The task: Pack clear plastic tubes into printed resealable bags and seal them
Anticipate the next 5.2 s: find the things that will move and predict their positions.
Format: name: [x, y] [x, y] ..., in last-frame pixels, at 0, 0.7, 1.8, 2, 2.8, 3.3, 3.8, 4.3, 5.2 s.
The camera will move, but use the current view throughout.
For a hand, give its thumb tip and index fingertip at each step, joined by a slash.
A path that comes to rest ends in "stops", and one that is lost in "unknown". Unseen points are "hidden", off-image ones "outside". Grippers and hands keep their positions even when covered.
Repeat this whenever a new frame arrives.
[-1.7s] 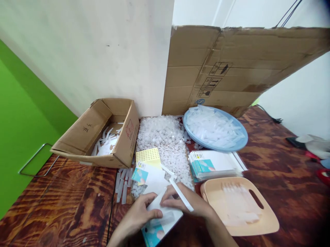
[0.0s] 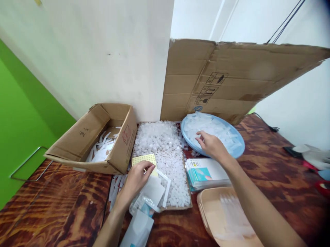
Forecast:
clear plastic tube: [199, 137] [168, 197] [177, 201] [169, 191] [153, 187] [160, 178] [165, 180] [175, 177] [175, 178]
left hand: [154, 166]/[156, 170] [162, 197]/[160, 203] [175, 194]/[176, 213] [168, 188]/[169, 203] [149, 186]/[153, 201] [159, 177]/[163, 188] [163, 178]/[167, 191] [160, 154]/[161, 157] [158, 162]/[157, 160]
right hand: [198, 139]/[196, 136] [172, 184]/[170, 184] [184, 188]/[184, 196] [175, 183]/[170, 186] [195, 120]/[194, 117] [205, 142]/[202, 137] [171, 175]/[164, 174] [178, 173]/[172, 172] [171, 175]/[168, 171]

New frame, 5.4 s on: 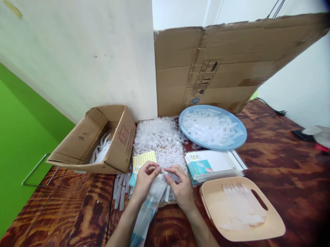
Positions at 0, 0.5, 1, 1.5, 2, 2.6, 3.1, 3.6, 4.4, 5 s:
printed resealable bag: [144, 221] [144, 221] [144, 221] [144, 221] [139, 235] [146, 230] [148, 229] [149, 224] [160, 205] [163, 217]
clear plastic tube: [171, 176] [167, 183] [163, 188] [155, 195] [162, 181] [158, 190] [154, 199] hidden hidden hidden
left hand: [161, 168]/[158, 167] [157, 177]/[158, 190] [156, 195]/[158, 188] [148, 197]/[151, 195] [131, 222]/[131, 218] [141, 205]/[143, 204] [145, 201]/[148, 201] [145, 197]/[148, 195] [165, 205]/[171, 197] [156, 191]/[161, 187]
right hand: [165, 174]/[164, 171] [166, 177]/[168, 184] [162, 184]/[164, 189] [152, 190]/[157, 194] [163, 184]/[160, 180] [157, 190]/[161, 182] [169, 189]/[151, 198] [163, 192]/[155, 200] [165, 184]/[160, 183] [167, 187]/[163, 184]

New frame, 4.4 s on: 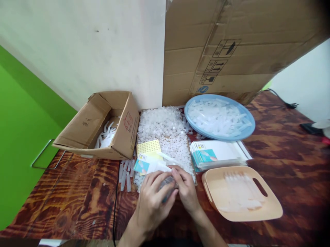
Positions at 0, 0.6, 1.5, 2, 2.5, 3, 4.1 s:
printed resealable bag: [166, 189] [169, 199] [172, 197] [175, 201] [177, 201] [171, 180] [156, 164]
white adhesive backing strip: [167, 169] [165, 171] [133, 162] [105, 129] [101, 132] hidden hidden
left hand: [171, 189]/[177, 181] [162, 176]/[167, 173] [131, 148]/[131, 147] [107, 123]/[101, 125] [95, 118]/[99, 112] [172, 197]/[172, 172] [149, 168]/[152, 169]
right hand: [172, 170]/[166, 169] [173, 172]/[168, 170] [174, 175]/[168, 172] [177, 173]/[171, 170] [177, 172]/[172, 170] [181, 166]/[178, 159] [172, 168]/[169, 170]

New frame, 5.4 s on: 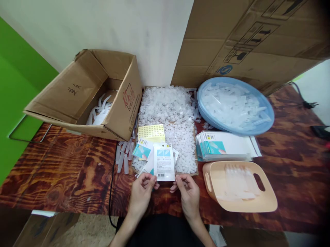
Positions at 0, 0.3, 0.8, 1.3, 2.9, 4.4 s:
printed resealable bag: [164, 162] [165, 162] [165, 163] [169, 162] [172, 168] outside
left hand: [157, 176]/[154, 180] [156, 175]/[154, 181] [158, 174]/[156, 184] [154, 169]/[155, 177] [161, 184]/[174, 175] [173, 165]/[163, 175]
right hand: [177, 177]/[177, 181] [176, 176]/[177, 181] [176, 173]/[178, 182] [184, 169]/[184, 180] unknown

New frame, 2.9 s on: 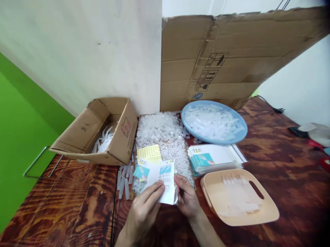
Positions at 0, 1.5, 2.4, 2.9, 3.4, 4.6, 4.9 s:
printed resealable bag: [166, 183] outside hidden hidden hidden hidden hidden
printed resealable bag: [212, 155] [212, 155] [193, 154] [155, 185] [155, 201] [166, 210] [172, 206]
clear plastic tube: hidden hidden [226, 181] [161, 194] [167, 169] hidden hidden
left hand: [157, 199]/[165, 187] [167, 180]/[160, 192] [177, 171]/[185, 167] [144, 192]/[147, 175] [153, 191]/[156, 192] [169, 205]/[168, 205] [174, 177]/[175, 174]

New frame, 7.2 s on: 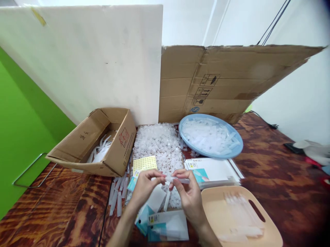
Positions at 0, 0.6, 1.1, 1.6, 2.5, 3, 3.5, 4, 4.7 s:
printed resealable bag: [168, 226] [168, 226] [168, 226] [168, 226] [168, 226] [171, 231] [178, 246] [169, 242] [155, 233]
clear plastic tube: [177, 180] [195, 182] [175, 181] [174, 187] [171, 215] [203, 199] [213, 199] [201, 206] [168, 210]
left hand: [165, 174]/[165, 178] [158, 157]/[158, 159] [161, 179]/[159, 176] [163, 192]/[165, 191] [165, 209]/[167, 225] [173, 222]/[168, 209] outside/[178, 226] outside/[165, 243] [153, 224]/[159, 214]
right hand: [177, 178]/[179, 179] [191, 178]/[193, 179] [176, 178]/[177, 178] [176, 185]/[177, 186] [175, 210]/[176, 210] [198, 194]/[209, 188] [212, 192]/[220, 188] [205, 196]/[212, 196] [187, 213]/[165, 204]

